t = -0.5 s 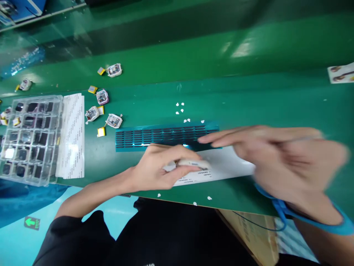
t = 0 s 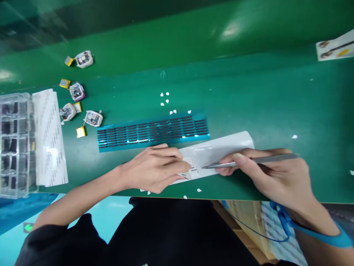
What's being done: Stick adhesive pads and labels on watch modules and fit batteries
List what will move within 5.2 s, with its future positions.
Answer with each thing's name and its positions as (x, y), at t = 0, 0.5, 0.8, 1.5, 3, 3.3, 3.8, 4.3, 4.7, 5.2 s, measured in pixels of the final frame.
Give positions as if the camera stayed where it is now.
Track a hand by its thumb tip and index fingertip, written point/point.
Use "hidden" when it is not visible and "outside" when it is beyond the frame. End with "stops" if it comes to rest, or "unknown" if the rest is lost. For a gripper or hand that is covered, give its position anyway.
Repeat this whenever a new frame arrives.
white watch module with yellow battery: (159, 164) (168, 157) (174, 154) (163, 151) (190, 161) (194, 144) (185, 154) (37, 98) hidden (81, 112)
metal tweezers: (252, 161) (279, 157) (260, 146) (242, 142) (253, 106) (254, 109) (266, 128) (224, 150) (188, 169) (181, 164)
small white adhesive label: (195, 168) (207, 158) (181, 154) (173, 154) hidden hidden hidden hidden hidden hidden
left hand: (185, 175)/(186, 170) (188, 174)/(193, 171) (181, 158)/(193, 143) (185, 166)/(190, 138) (191, 156)/(196, 153) (192, 142)/(196, 140) (196, 146)/(199, 136) (111, 86)/(121, 93) (134, 102)/(127, 113) (146, 115)/(132, 125)
right hand: (230, 155)/(222, 171) (249, 150)/(236, 153) (219, 141)/(204, 146) (207, 139)/(200, 153) (226, 112)/(216, 120) (232, 114)/(221, 121) (234, 128)/(220, 123) unknown

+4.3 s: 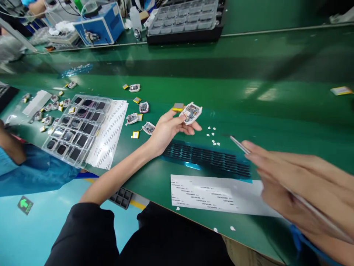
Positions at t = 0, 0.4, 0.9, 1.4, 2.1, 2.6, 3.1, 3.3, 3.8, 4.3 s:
white watch module with yellow battery: (191, 113) (204, 119) (214, 126) (215, 127) (168, 82) stops
metal tweezers: (284, 187) (250, 189) (236, 185) (241, 181) (246, 188) (264, 157) (279, 130) (285, 120) (231, 177) (219, 181)
purple watch module with yellow battery: outside outside outside outside outside outside (343, 89) (263, 113) (213, 151) (209, 153)
left hand: (192, 112)/(196, 117) (206, 126)/(192, 131) (211, 138)/(193, 141) (213, 137)/(203, 132) (160, 91)/(164, 85) (186, 130)/(189, 132) (188, 133)/(190, 138) (203, 129)/(207, 120) (211, 147)/(220, 145) (203, 152)/(214, 142)

